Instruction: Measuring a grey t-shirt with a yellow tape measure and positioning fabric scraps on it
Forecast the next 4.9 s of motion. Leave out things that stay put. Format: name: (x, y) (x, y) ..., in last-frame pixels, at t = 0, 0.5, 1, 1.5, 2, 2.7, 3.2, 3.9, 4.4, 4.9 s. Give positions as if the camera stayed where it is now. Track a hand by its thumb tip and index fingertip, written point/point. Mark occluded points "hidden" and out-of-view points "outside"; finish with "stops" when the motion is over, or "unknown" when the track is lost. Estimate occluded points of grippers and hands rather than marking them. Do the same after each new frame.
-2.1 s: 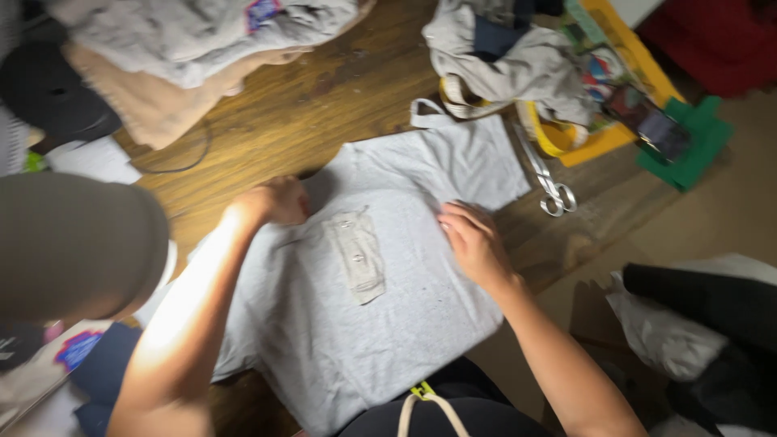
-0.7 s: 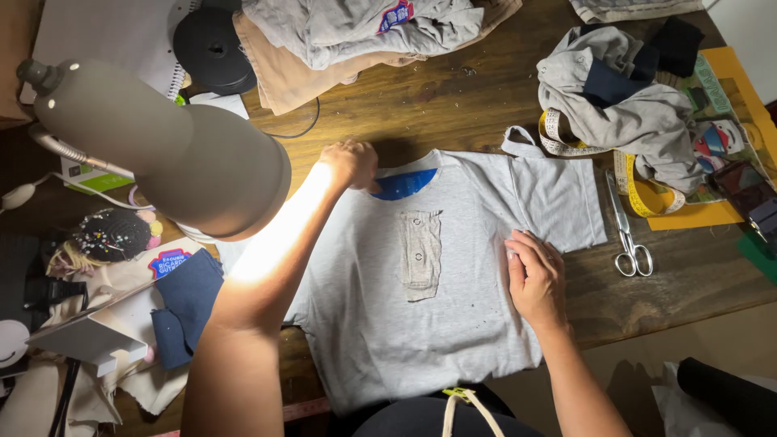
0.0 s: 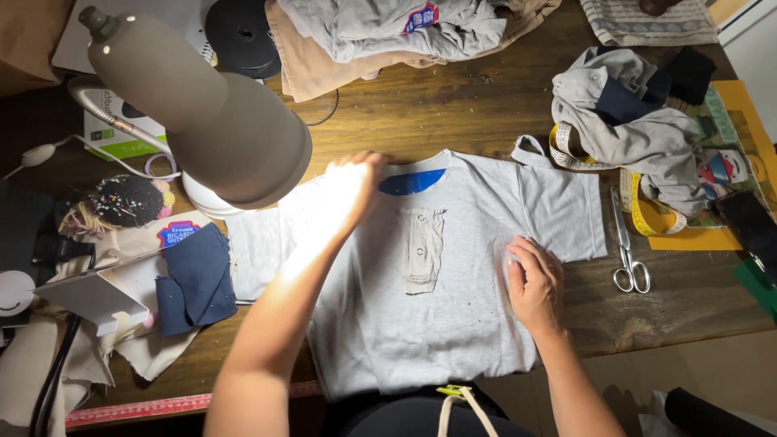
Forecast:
yellow tape measure: (634, 197) (634, 197) (634, 197) (634, 197) (634, 197) (709, 92) (668, 164) (571, 332) (468, 341) (446, 304)
left hand: (379, 174)/(377, 166) (372, 212)/(354, 180) (371, 198)/(350, 169) (448, 245)/(421, 200) (461, 260)/(438, 210) (485, 307)/(467, 248) (525, 353)/(507, 280) (409, 392)/(390, 405) (494, 365)/(483, 285) (431, 267)/(424, 252)
right hand: (510, 259)/(508, 248) (484, 172)/(480, 162) (474, 163)/(467, 158) (462, 157)/(457, 146) (528, 160)/(519, 152) (771, 40)/outside unknown

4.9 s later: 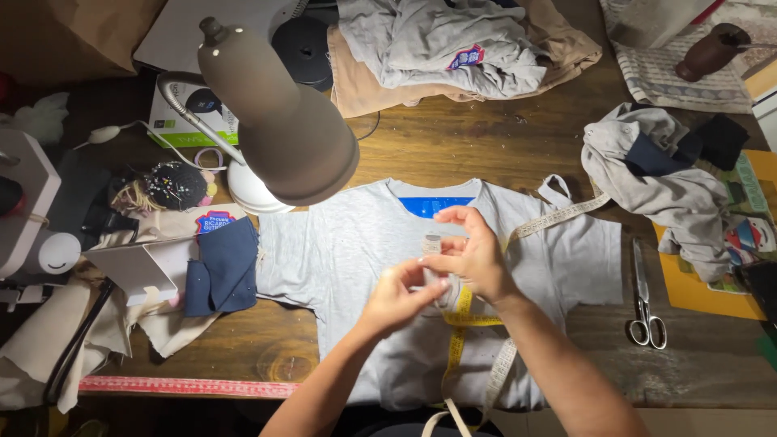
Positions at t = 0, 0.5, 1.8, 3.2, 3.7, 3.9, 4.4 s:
yellow tape measure: (464, 318) (449, 319) (449, 327) (452, 326) stops
left hand: (451, 284)/(445, 269) (372, 185)/(369, 200) (368, 167)/(365, 169) (400, 207)/(395, 191) (398, 212)/(407, 211) (397, 214)/(408, 220) (408, 228)/(410, 219)
right hand: (426, 259)/(445, 214) (404, 250)/(413, 226) (411, 241)/(410, 230) (413, 236)/(415, 224) (417, 236)/(411, 224) (417, 234)/(411, 223) (430, 228)/(428, 219)

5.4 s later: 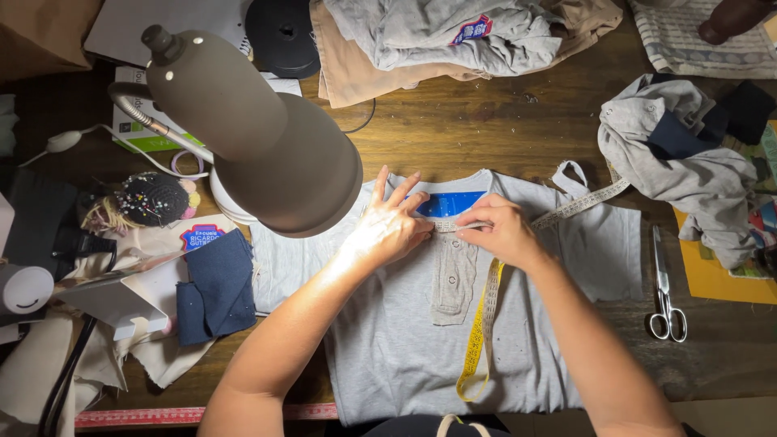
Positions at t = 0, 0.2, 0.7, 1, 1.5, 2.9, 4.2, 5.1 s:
yellow tape measure: (482, 322) (485, 312) (484, 302) (489, 290) (487, 286) (499, 250) (491, 239) (489, 237)
left hand: (427, 237)/(429, 229) (426, 237)/(429, 229) (448, 231)/(452, 227) (446, 232)/(449, 229) (447, 237)/(452, 229) (472, 225)/(471, 221) (480, 226)/(479, 226) (482, 200)/(471, 179)
right hand: (461, 234)/(458, 222) (469, 230)/(467, 220) (466, 225)/(463, 220) (487, 220)/(481, 209) (491, 206)/(483, 202) (505, 190)/(498, 170) (492, 185)/(485, 167) (499, 178)/(491, 166)

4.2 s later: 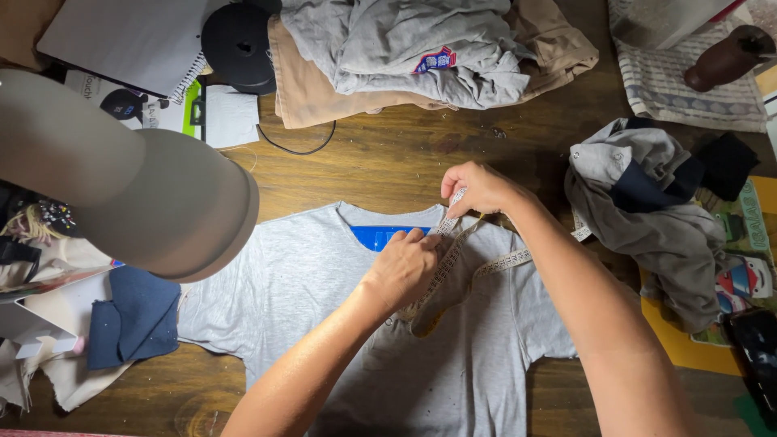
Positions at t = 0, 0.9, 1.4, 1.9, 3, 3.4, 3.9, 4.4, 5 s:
left hand: (424, 264)/(426, 263) (436, 235)/(426, 211) (432, 223)/(434, 208) (437, 239)/(447, 214) (438, 239)/(445, 222) (439, 238)/(446, 224) (442, 240)/(452, 212) (437, 242)/(442, 226) (445, 243)/(442, 219)
right hand: (448, 219)/(444, 199) (456, 213)/(449, 199) (451, 211)/(448, 198) (453, 208)/(448, 199) (452, 207)/(448, 196) (452, 205)/(451, 195) (449, 203)/(447, 196) (446, 207)/(445, 198) (452, 207)/(456, 196)

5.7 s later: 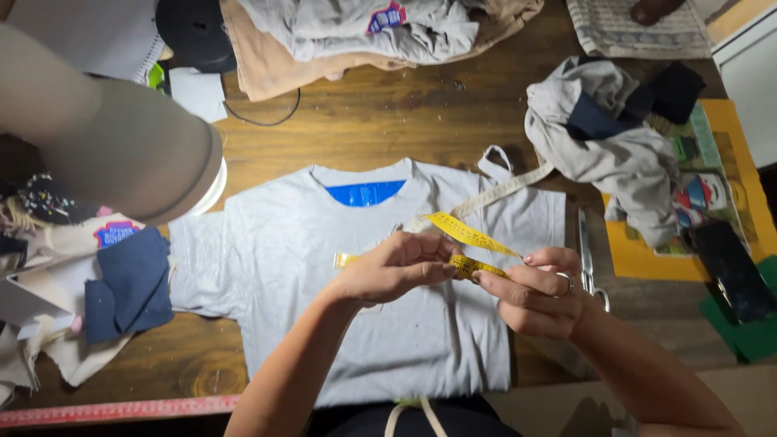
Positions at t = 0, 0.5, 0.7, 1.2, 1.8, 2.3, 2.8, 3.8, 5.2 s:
yellow tape measure: (467, 243) (429, 276) (423, 274) (406, 302) (411, 315) (413, 287) (421, 262) (417, 254) (418, 248)
left hand: (456, 269)/(471, 264) (439, 317)/(445, 310) (427, 322)/(435, 315) (416, 341)/(421, 329) (318, 321)/(315, 316) (288, 277)/(286, 274) (316, 222)/(318, 218) (317, 197)/(309, 185) (326, 207)/(326, 208)
right hand: (493, 287)/(504, 305) (469, 342)/(481, 353) (434, 345)/(455, 321) (426, 340)/(434, 345) (480, 332)/(477, 332) (502, 308)/(501, 315) (337, 263)/(339, 243) (322, 232)/(324, 212) (350, 224)/(344, 217)

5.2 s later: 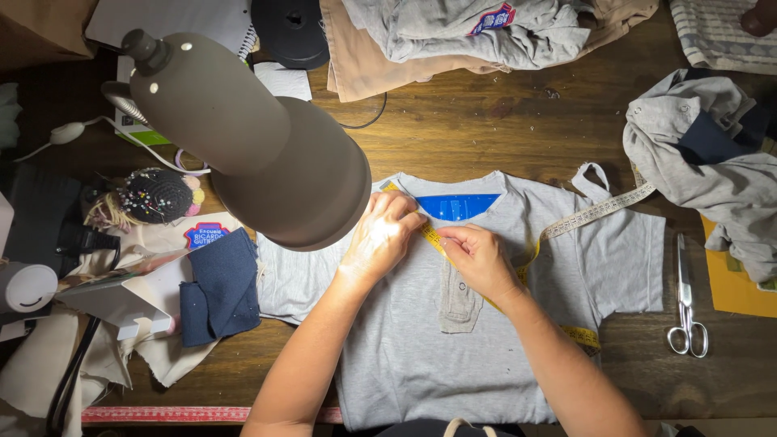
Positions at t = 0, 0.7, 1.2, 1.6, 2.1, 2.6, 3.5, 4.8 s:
yellow tape measure: (522, 273) (519, 303) (518, 305) (519, 302) (519, 299) (517, 306) (465, 348) (384, 345)
left hand: (422, 222)/(421, 223) (427, 230)/(422, 221) (428, 231)/(424, 226) (429, 229)/(425, 225) (428, 231)/(426, 224) (435, 230)/(435, 227) outside (488, 273)/(460, 232)
right hand: (444, 240)/(437, 232) (455, 235)/(455, 230) (462, 237)/(461, 226) (470, 235)/(467, 225) (471, 229)/(466, 221) (461, 226)/(463, 217) (461, 231)/(465, 224) (506, 185)/(506, 169)

